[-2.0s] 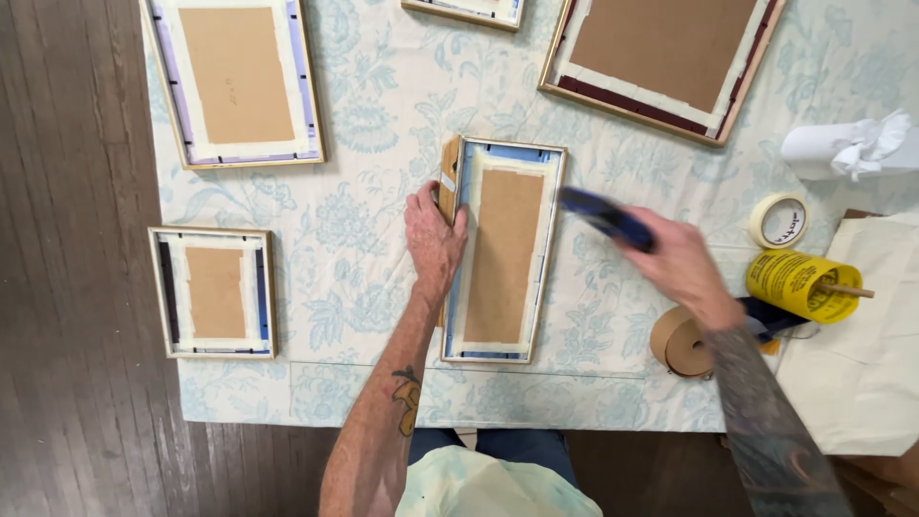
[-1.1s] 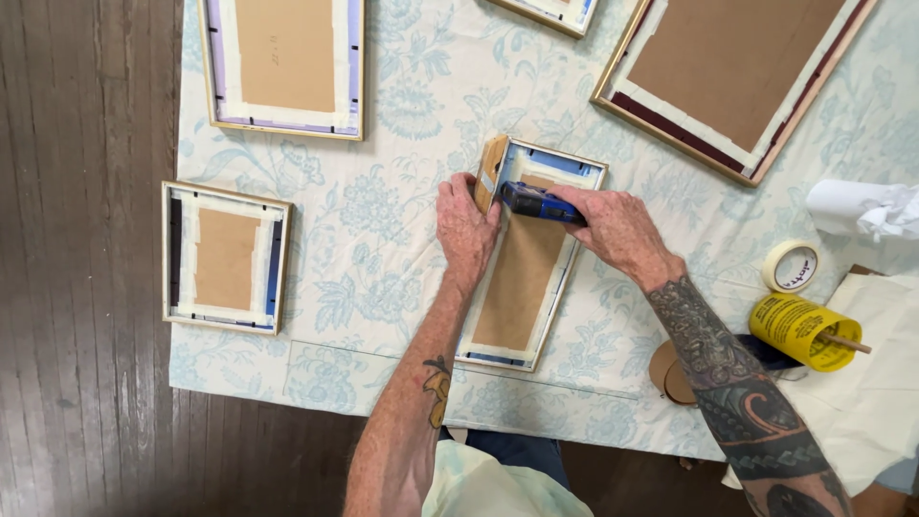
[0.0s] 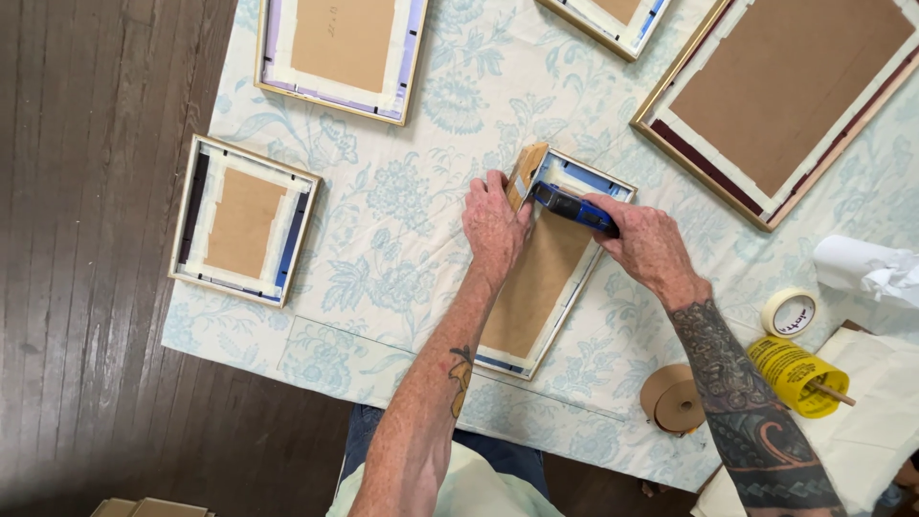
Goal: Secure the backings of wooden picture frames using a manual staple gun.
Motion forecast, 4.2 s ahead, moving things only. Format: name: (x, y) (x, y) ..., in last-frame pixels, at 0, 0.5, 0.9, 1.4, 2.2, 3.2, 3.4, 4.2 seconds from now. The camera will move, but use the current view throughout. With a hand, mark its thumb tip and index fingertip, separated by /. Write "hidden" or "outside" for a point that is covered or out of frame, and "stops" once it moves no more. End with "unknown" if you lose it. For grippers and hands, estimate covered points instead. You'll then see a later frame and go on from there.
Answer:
blue staple gun: (576, 210) (574, 209) (575, 205) (572, 208) (594, 223) (537, 282) stops
wooden block: (520, 184) (520, 184) (524, 174) (525, 170) (524, 173) (504, 215) stops
left hand: (531, 207)/(504, 186) (530, 207)/(505, 187) (528, 205)/(503, 181) (527, 206)/(504, 178) (527, 202)/(504, 183) (501, 274)/(479, 243) stops
right hand: (595, 234)/(583, 199) (594, 232)/(586, 203) (584, 221)/(599, 220) (585, 228)/(597, 223) (598, 253)/(611, 246) (552, 304)/(557, 290) stops

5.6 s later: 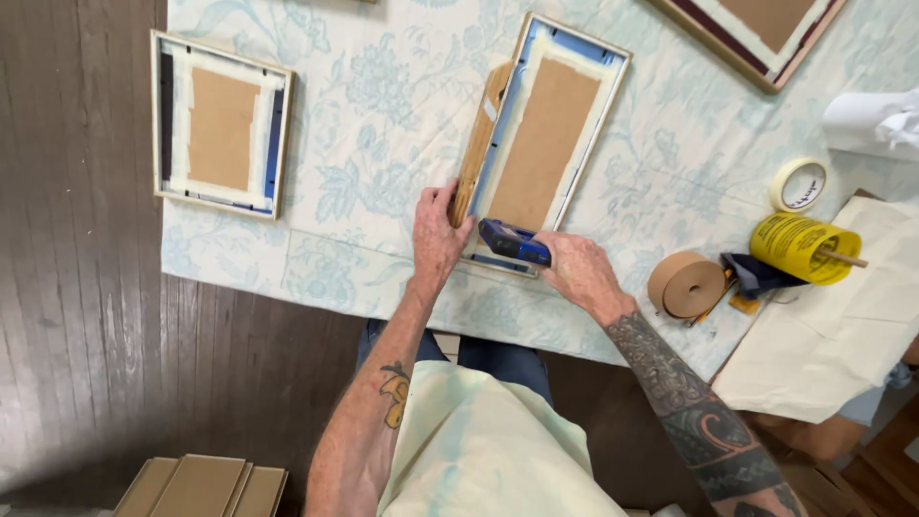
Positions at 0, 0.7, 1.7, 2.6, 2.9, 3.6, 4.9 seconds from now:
blue staple gun: (517, 244) (504, 244) (500, 246) (627, 244) (632, 243) (644, 215) (695, 224)
wooden block: (477, 148) (480, 150) (479, 151) (472, 151) (480, 140) (483, 135) (435, 272)
left hand: (471, 221)/(455, 180) (467, 243)/(452, 188) (466, 242)/(450, 209) (465, 225)/(446, 202) (498, 151)/(474, 127) (498, 151)/(476, 120) (464, 238)/(445, 227)
right hand: (535, 265)/(536, 250) (522, 267)/(523, 251) (520, 267)/(528, 258) (613, 243)/(620, 257) (614, 241)/(642, 242) (524, 59)/(528, 70) (682, 211)/(689, 219)

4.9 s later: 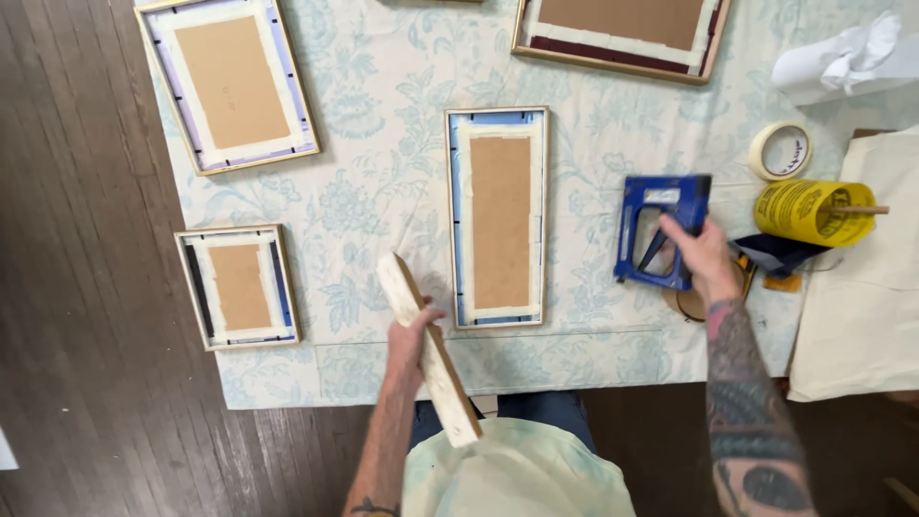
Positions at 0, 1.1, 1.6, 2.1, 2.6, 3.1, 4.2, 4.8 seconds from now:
blue staple gun: (661, 230) (654, 196) (654, 196) (654, 196) (647, 198) (545, 127) (431, 123) (430, 126)
wooden block: (429, 349) (477, 345) (446, 119) (440, 115) (393, 180) (417, 167) (416, 139) (422, 130)
narrow picture frame with light blue mat: (498, 218) (503, 195) (480, 214) (475, 200) stops
left hand: (445, 311)/(430, 305) (467, 307)/(454, 305) (472, 135)/(464, 99) (465, 131)/(455, 98) (403, 173)/(380, 159) (437, 159)/(406, 150) (438, 150)/(404, 148) (443, 148)/(406, 147)
right hand: (653, 217)/(668, 221) (543, 105)/(560, 74) (521, 301)/(515, 300) (539, 306)/(548, 291) (657, 191)/(673, 193) (560, 156)/(558, 121) (465, 143)/(445, 114) (467, 145)/(440, 116)

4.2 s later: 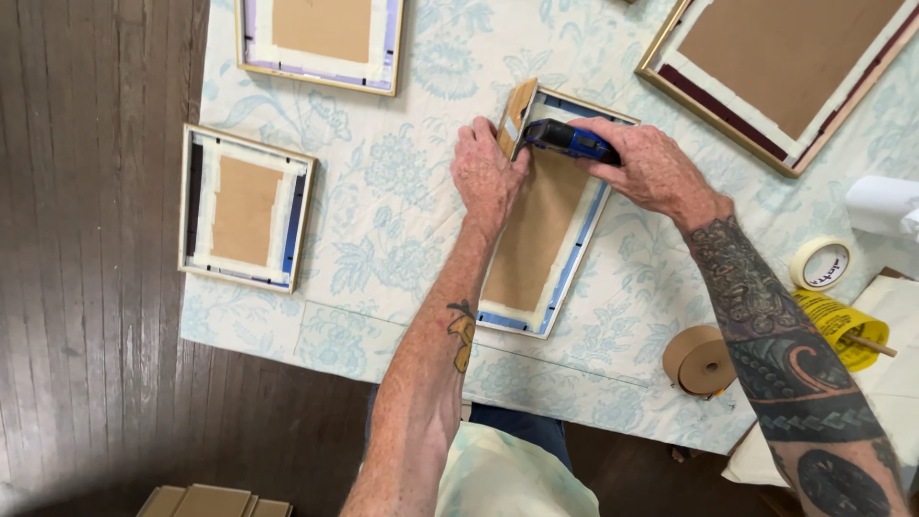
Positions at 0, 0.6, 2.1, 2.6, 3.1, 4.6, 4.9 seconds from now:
blue staple gun: (573, 142) (574, 146) (573, 134) (600, 231) (537, 241) (535, 235) (579, 259)
wooden block: (508, 132) (514, 123) (511, 120) (499, 166) stops
left hand: (527, 153)/(493, 137) (527, 150)/(490, 134) (514, 158)/(498, 132) (504, 213)/(483, 175) (495, 232)/(474, 188) (490, 233)/(477, 203) (494, 231)/(477, 201)
right hand: (578, 167)/(568, 127) (581, 170)/(566, 128) (591, 165)/(601, 160) (607, 257)/(603, 243) (561, 260)/(557, 241) (558, 258)/(570, 249) (588, 282)/(594, 268)

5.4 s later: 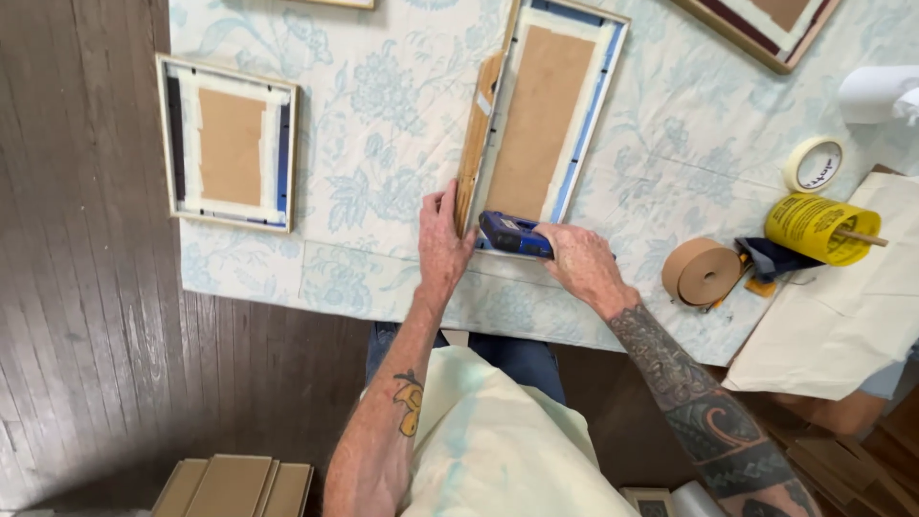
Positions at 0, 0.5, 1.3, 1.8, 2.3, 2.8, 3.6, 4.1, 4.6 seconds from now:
left hand: (474, 232)/(453, 180) (473, 239)/(455, 190) (473, 239)/(454, 198) stops

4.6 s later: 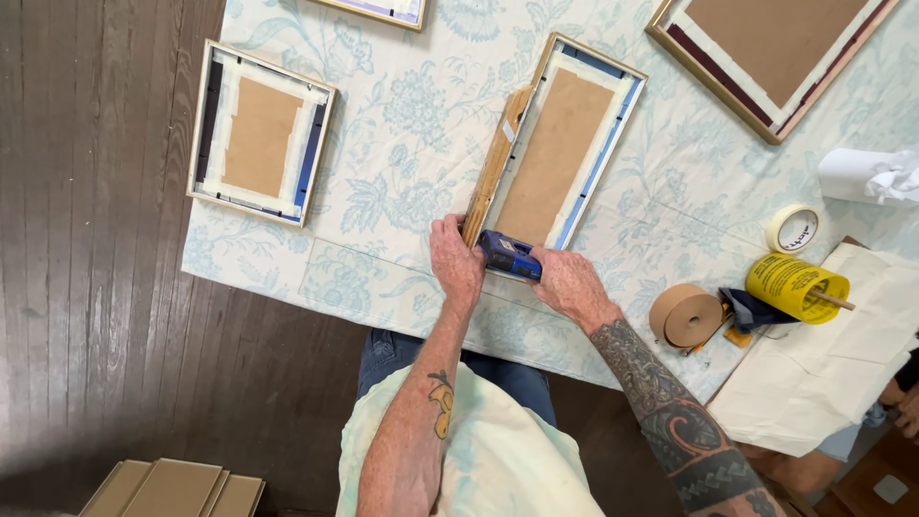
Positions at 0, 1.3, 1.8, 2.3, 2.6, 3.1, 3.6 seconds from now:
blue staple gun: (511, 257) (659, 280) (668, 276) (691, 270) (706, 260) stops
wooden block: (492, 168) (482, 167) (488, 172) (483, 175) (482, 178) stops
left hand: (476, 250)/(463, 220) (477, 237)/(455, 217) (510, 168)/(485, 144) (507, 159)/(485, 129) (530, 91)/(509, 68) (523, 76)/(508, 54) (491, 183)/(462, 154)
right hand: (533, 281)/(535, 265) (630, 276)/(627, 286) (631, 266)/(639, 279) (649, 258)/(673, 260) (681, 271)/(717, 260) (714, 295)/(747, 276) (836, 368)/(721, 257)

